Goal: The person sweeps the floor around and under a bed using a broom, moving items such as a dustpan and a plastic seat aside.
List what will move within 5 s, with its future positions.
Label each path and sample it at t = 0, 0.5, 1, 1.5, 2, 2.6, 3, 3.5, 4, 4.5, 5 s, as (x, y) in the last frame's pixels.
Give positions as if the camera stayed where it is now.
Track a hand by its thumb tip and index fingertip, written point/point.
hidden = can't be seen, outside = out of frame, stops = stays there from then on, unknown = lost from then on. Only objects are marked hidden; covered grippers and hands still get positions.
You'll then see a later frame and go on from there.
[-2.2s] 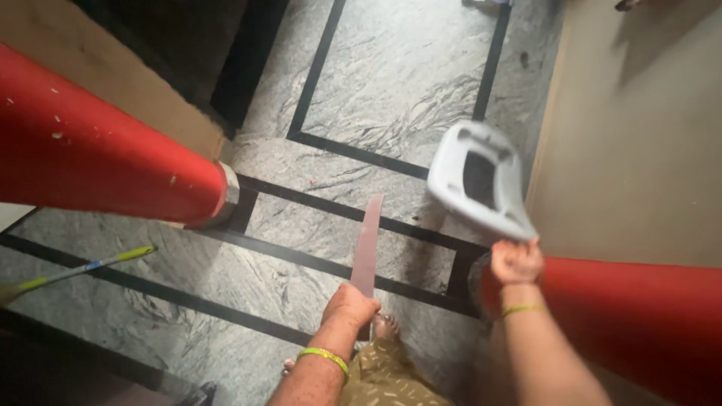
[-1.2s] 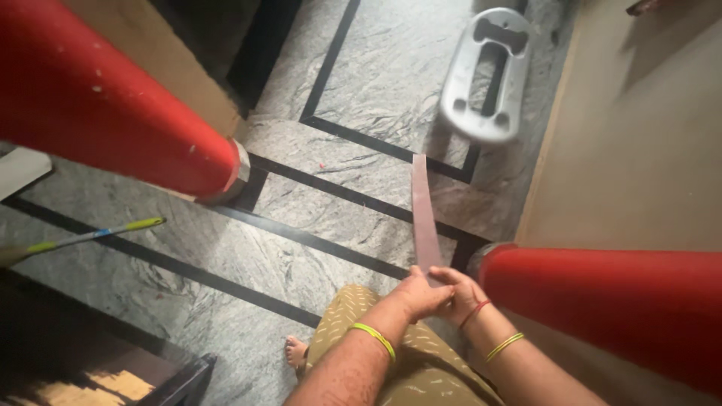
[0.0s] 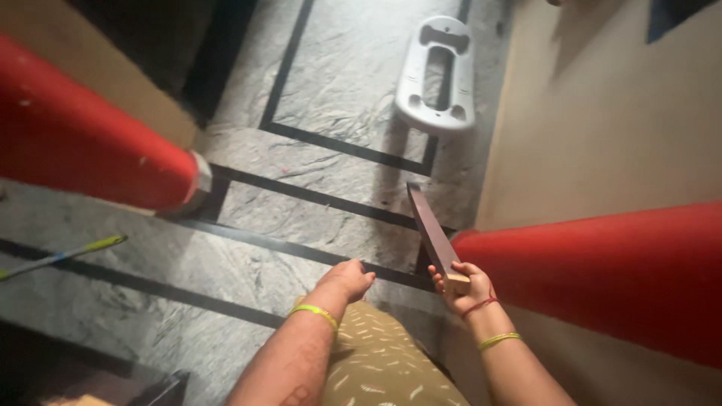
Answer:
brown wooden plank: (435, 237) (492, 173) (498, 150) (518, 166) (521, 149) (531, 122) (579, 121) hidden hidden hidden hidden
left hand: (375, 275)/(362, 270) (406, 208)/(393, 214) (377, 177)/(376, 182) (377, 163)/(376, 168) (384, 146)/(382, 147) (378, 138)/(376, 141) (335, 168)/(336, 172) (234, 281)/(230, 288) (118, 322)/(118, 329) (78, 283)/(85, 286) (70, 259)/(82, 266)
right hand: (455, 263)/(438, 264) (535, 174)/(537, 170) (568, 135)/(570, 132) (586, 156)/(602, 145) (579, 150)/(596, 132) (565, 123)/(594, 102) (509, 132)/(530, 111) (335, 210)/(334, 197) (230, 238)/(228, 225) (161, 220)/(165, 210) (97, 189)/(109, 179)

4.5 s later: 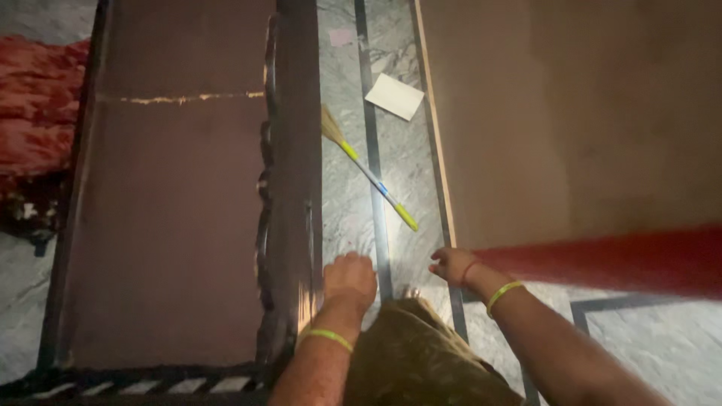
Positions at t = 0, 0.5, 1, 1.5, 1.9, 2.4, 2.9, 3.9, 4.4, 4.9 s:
grass broom with green and white handle: (363, 168) (363, 168) (336, 132) (358, 89) (348, 112) (391, 88) (411, 12) outside outside outside
left hand: (370, 274)/(366, 273) (373, 232)/(367, 239) (361, 193)/(349, 200) (385, 184)/(374, 187) (378, 154)/(369, 150) (370, 84)/(369, 87) (333, 19)/(330, 22) outside outside outside
right hand: (432, 269)/(435, 258) (433, 203)/(440, 199) (405, 179)/(414, 180) (422, 142)/(432, 134) (392, 154)/(406, 157) (413, 121)/(424, 129) (435, 67)/(444, 77) outside outside outside

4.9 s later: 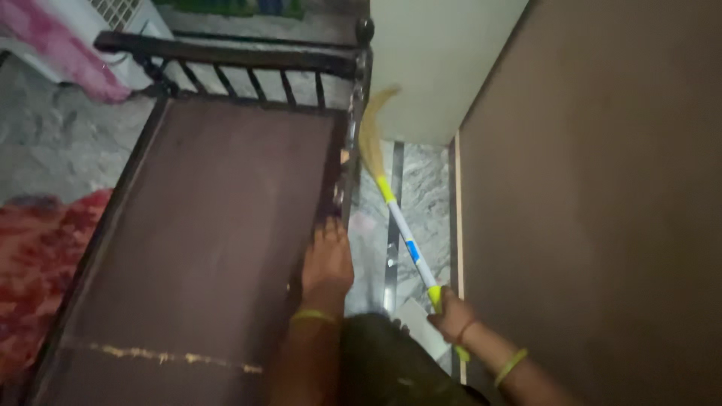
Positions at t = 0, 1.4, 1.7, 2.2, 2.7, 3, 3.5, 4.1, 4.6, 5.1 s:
grass broom with green and white handle: (399, 220) (373, 197) (369, 228) (353, 260) (373, 204) (361, 289) (348, 229) (393, 299) (332, 340) (312, 303)
left hand: (336, 250)/(332, 221) (306, 269)/(296, 239) (292, 301)/(279, 265) (278, 325)/(275, 269) (291, 322)/(277, 264) (293, 338)/(269, 281) (283, 338)/(254, 283) (277, 349)/(276, 322) (280, 335)/(275, 309) (271, 319)/(267, 300)
right hand: (426, 315)/(438, 287) (370, 319)/(373, 290) (367, 306)/(376, 301) (356, 335)/(366, 337) (368, 306)/(377, 300) (369, 353)/(378, 355) (358, 370)/(374, 326) (438, 404)/(439, 358) outside/(340, 392) outside/(339, 376)

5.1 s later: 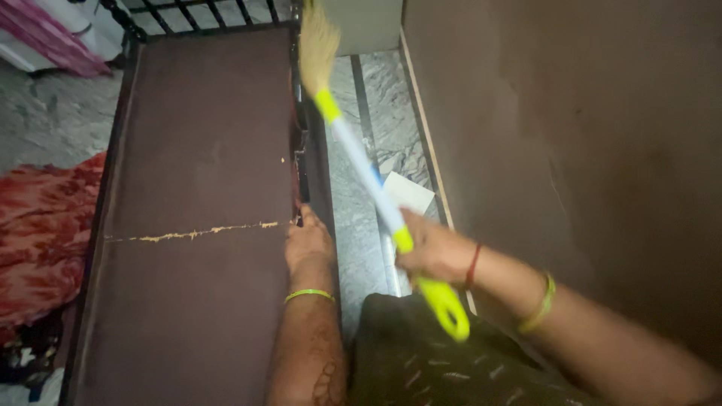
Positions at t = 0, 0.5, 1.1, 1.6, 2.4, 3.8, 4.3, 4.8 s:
grass broom with green and white handle: (355, 156) (363, 205) (351, 202) (350, 112) (359, 124) (385, 250) (372, 194) (380, 290)
left hand: (317, 219)/(307, 212) (307, 214)/(290, 196) (318, 209)/(310, 188) (317, 205)/(308, 190) (313, 219)/(287, 198) (303, 287)/(288, 239) (310, 318)/(287, 263) (318, 322)/(299, 267)
right hand: (401, 263)/(391, 216) (383, 252)/(384, 247) (376, 268)/(378, 266) (370, 186)/(370, 170) (396, 217)/(387, 201) (420, 309)/(415, 301) (425, 306)/(411, 278) (414, 379)/(409, 358)

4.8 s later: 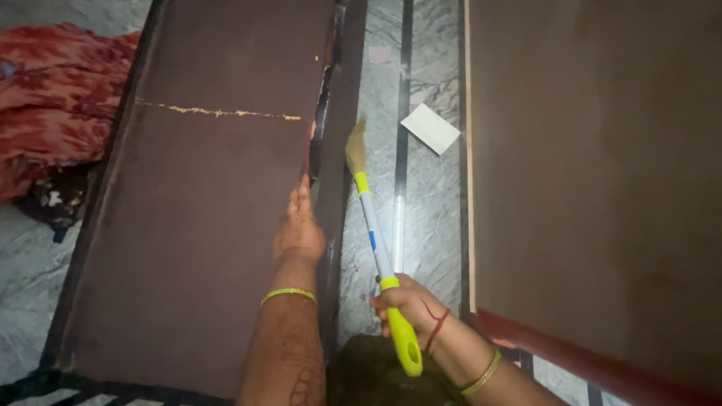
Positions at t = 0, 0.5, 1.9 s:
grass broom with green and white handle: (370, 218) (364, 216) (385, 239)
left hand: (304, 231)/(301, 176) (306, 239)/(293, 211) (321, 241)/(302, 220)
right hand: (375, 300)/(376, 285) (369, 331)/(373, 299) (371, 341)/(370, 332)

